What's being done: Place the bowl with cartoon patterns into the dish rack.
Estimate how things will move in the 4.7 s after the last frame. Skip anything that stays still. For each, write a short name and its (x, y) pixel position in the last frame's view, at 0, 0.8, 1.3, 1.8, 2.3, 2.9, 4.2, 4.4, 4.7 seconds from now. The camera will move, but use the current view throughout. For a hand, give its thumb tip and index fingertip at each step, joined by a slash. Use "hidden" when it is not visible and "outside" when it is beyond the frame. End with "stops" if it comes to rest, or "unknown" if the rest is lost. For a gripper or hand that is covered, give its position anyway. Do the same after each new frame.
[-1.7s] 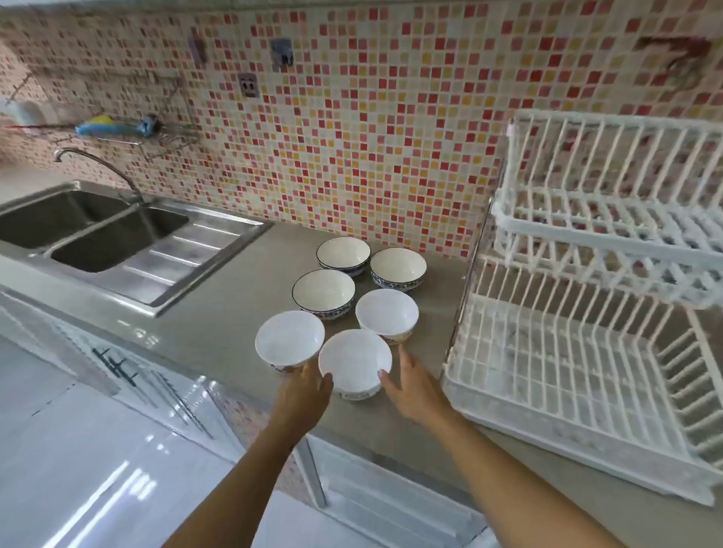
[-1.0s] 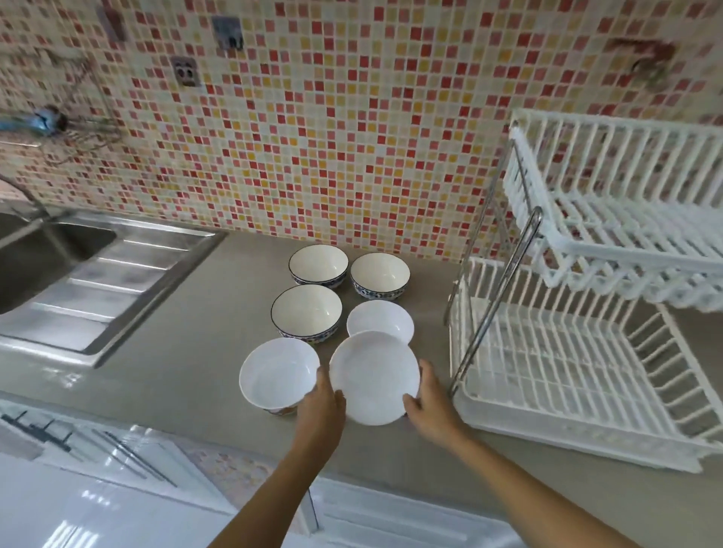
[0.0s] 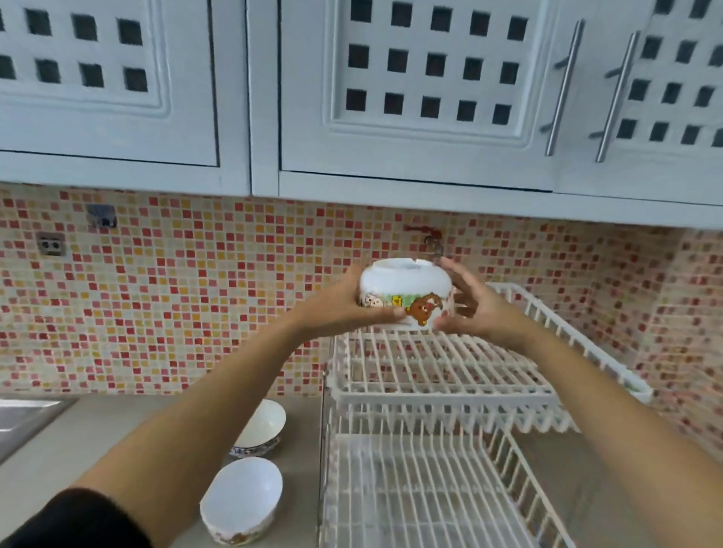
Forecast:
white cartoon bowl with green print: (406, 294) (405, 337) (386, 362) stops
white cartoon bear bowl: outside outside outside outside outside (96, 317) (410, 332) (406, 335) (393, 333)
left hand: (404, 312)/(386, 267) (402, 364)/(383, 305) (302, 291)/(291, 263) (70, 516)/(49, 498) outside (107, 317)/(122, 289) (403, 311)/(386, 302) (405, 319)/(381, 308) (373, 272)/(347, 254)
right hand: (430, 325)/(435, 263) (421, 369)/(406, 308) (325, 308)/(321, 263) (136, 498)/(174, 473) outside (221, 304)/(218, 308) (415, 349)/(419, 303) (413, 351)/(419, 300) (385, 305)/(408, 264)

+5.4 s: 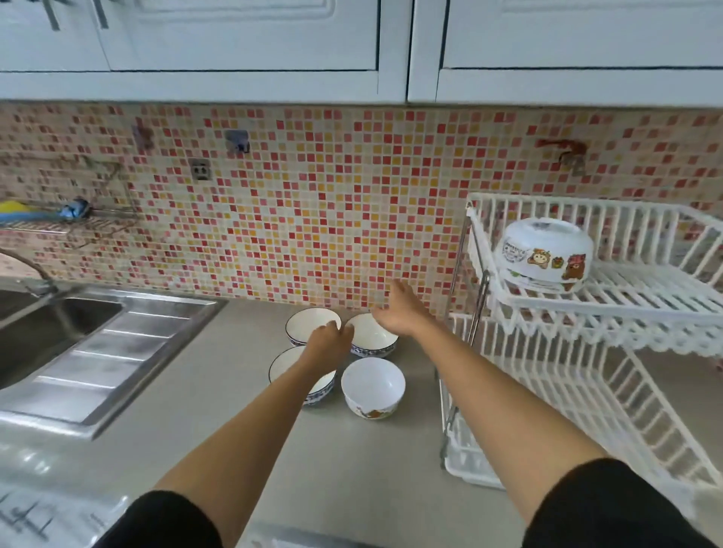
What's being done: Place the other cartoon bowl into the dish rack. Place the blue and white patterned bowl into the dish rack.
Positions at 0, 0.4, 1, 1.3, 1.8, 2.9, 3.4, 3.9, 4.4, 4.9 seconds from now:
white cartoon bear bowl: (373, 388) (373, 388) (371, 374) (369, 322) (379, 254) (561, 259) (570, 255) stops
left hand: (349, 329)/(340, 337) (353, 390)/(346, 393) (346, 389)/(340, 374) (341, 334)/(333, 318) (335, 248)/(331, 248) (580, 216)/(538, 236) (575, 207)/(518, 191) (409, 228)/(380, 203) (283, 355)/(263, 345) (280, 366)/(260, 356)
right hand: (372, 311)/(389, 287) (389, 379)/(412, 367) (392, 374)/(403, 368) (425, 299)/(399, 312) (395, 271)/(423, 230) (591, 306)/(601, 213) (602, 297)/(618, 205) (456, 230)/(469, 180) (330, 343)/(344, 325) (331, 358)/(345, 356)

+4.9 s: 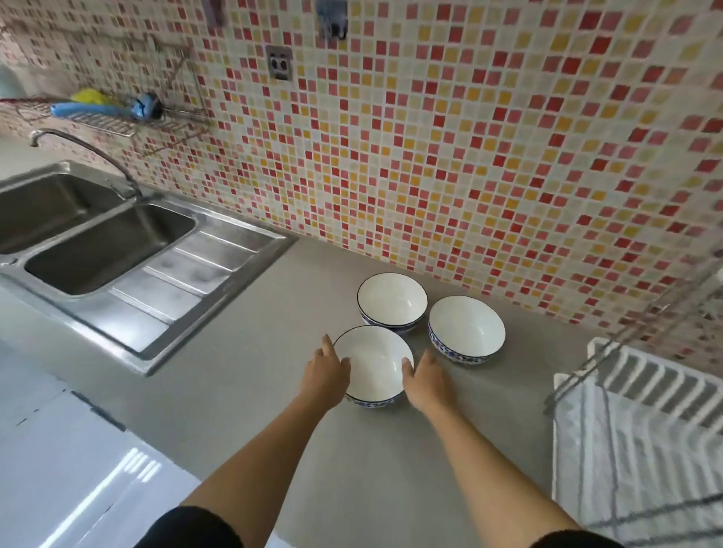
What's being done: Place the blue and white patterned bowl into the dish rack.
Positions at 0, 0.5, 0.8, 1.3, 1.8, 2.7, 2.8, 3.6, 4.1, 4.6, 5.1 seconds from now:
blue and white floral bowl: (374, 365) (372, 367) (381, 346) outside hidden hidden hidden outside outside outside outside
left hand: (343, 357)/(321, 334) (318, 371)/(324, 351) (316, 344)/(320, 311) (720, 258)/(630, 90) unknown
right hand: (408, 358)/(426, 355) (413, 364)/(415, 369) (430, 349)/(428, 352) unknown

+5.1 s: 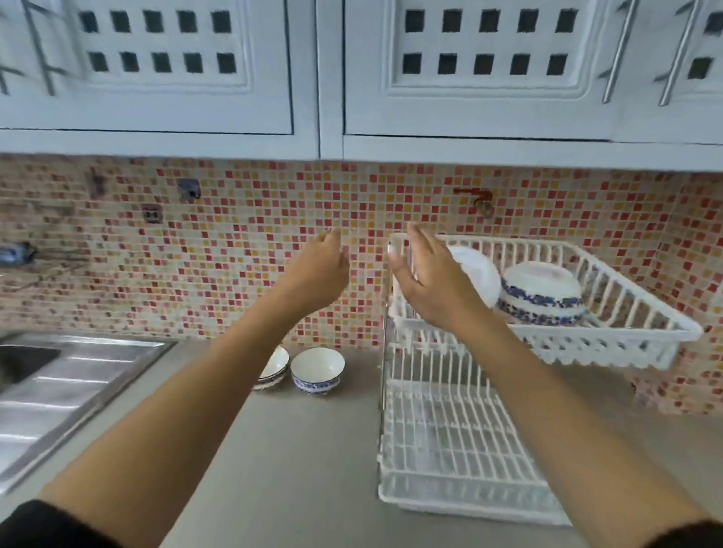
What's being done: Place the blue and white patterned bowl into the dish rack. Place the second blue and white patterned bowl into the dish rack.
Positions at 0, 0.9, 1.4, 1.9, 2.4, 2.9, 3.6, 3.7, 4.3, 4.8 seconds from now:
blue and white floral bowl: (317, 369) (317, 369) (317, 363) (317, 369) (274, 339) (329, 214) (598, 182) (598, 212) (555, 273) (544, 285)
left hand: (340, 253)/(331, 228) (269, 384)/(263, 387) (297, 369)/(291, 378) (289, 382)/(283, 366) (239, 352)/(233, 320) (247, 175)/(273, 199) (601, 173)/(561, 155) (617, 203)/(573, 178) (569, 282)/(544, 233) (559, 292)/(535, 247)
right hand: (383, 255)/(401, 224) (320, 371)/(338, 366) (335, 364)/(352, 364) (340, 381)/(343, 380) (300, 341)/(314, 329) (392, 188)/(384, 201) (661, 197)/(636, 155) (653, 229)/(623, 177) (588, 304)/(572, 233) (583, 311)/(555, 246)

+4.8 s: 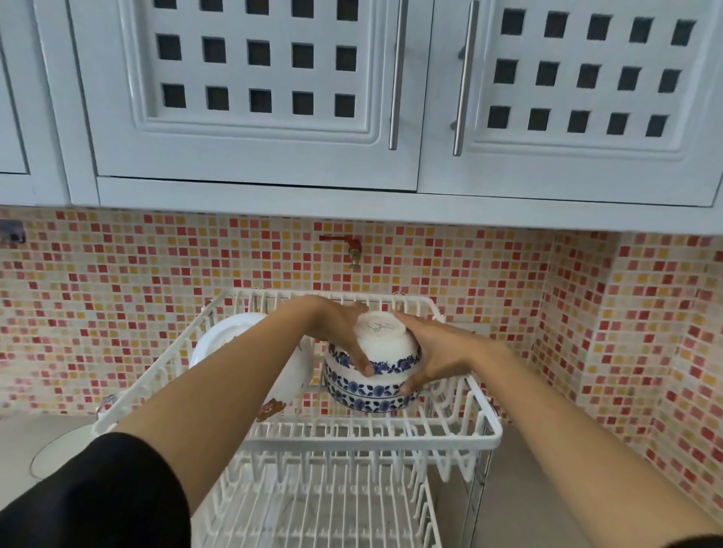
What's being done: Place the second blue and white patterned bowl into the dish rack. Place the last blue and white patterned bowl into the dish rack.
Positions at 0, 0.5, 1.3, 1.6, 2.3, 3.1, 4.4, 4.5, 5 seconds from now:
blue and white patterned bowl: (65, 454) (65, 454) (65, 454) (65, 454) (72, 450) (81, 447) (44, 247) (118, 230) (377, 311)
left hand: (372, 371)/(371, 308) (359, 298)/(352, 284) outside outside (19, 449)/(12, 454) (11, 466)/(16, 437) outside (1, 201)/(78, 196) (362, 347)/(353, 259)
right hand: (399, 396)/(385, 309) (391, 355)/(382, 299) outside/(33, 331) outside/(27, 396) (91, 434)/(125, 422) (104, 448)/(124, 433) (42, 229)/(145, 220) (81, 242)/(208, 197) (402, 374)/(407, 280)

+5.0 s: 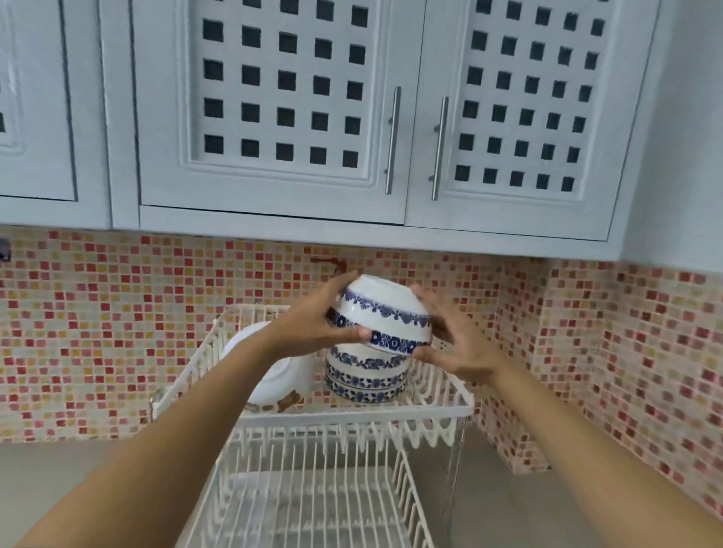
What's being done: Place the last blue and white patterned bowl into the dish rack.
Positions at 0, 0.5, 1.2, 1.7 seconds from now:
blue and white patterned bowl: (382, 314) (383, 349) (380, 360) (379, 360)
left hand: (376, 338)/(361, 276) (370, 398)/(351, 309) (367, 407)/(354, 321) (364, 403)/(352, 320)
right hand: (406, 356)/(406, 290) (400, 397)/(397, 306) (394, 408)/(400, 316) (393, 403)/(399, 314)

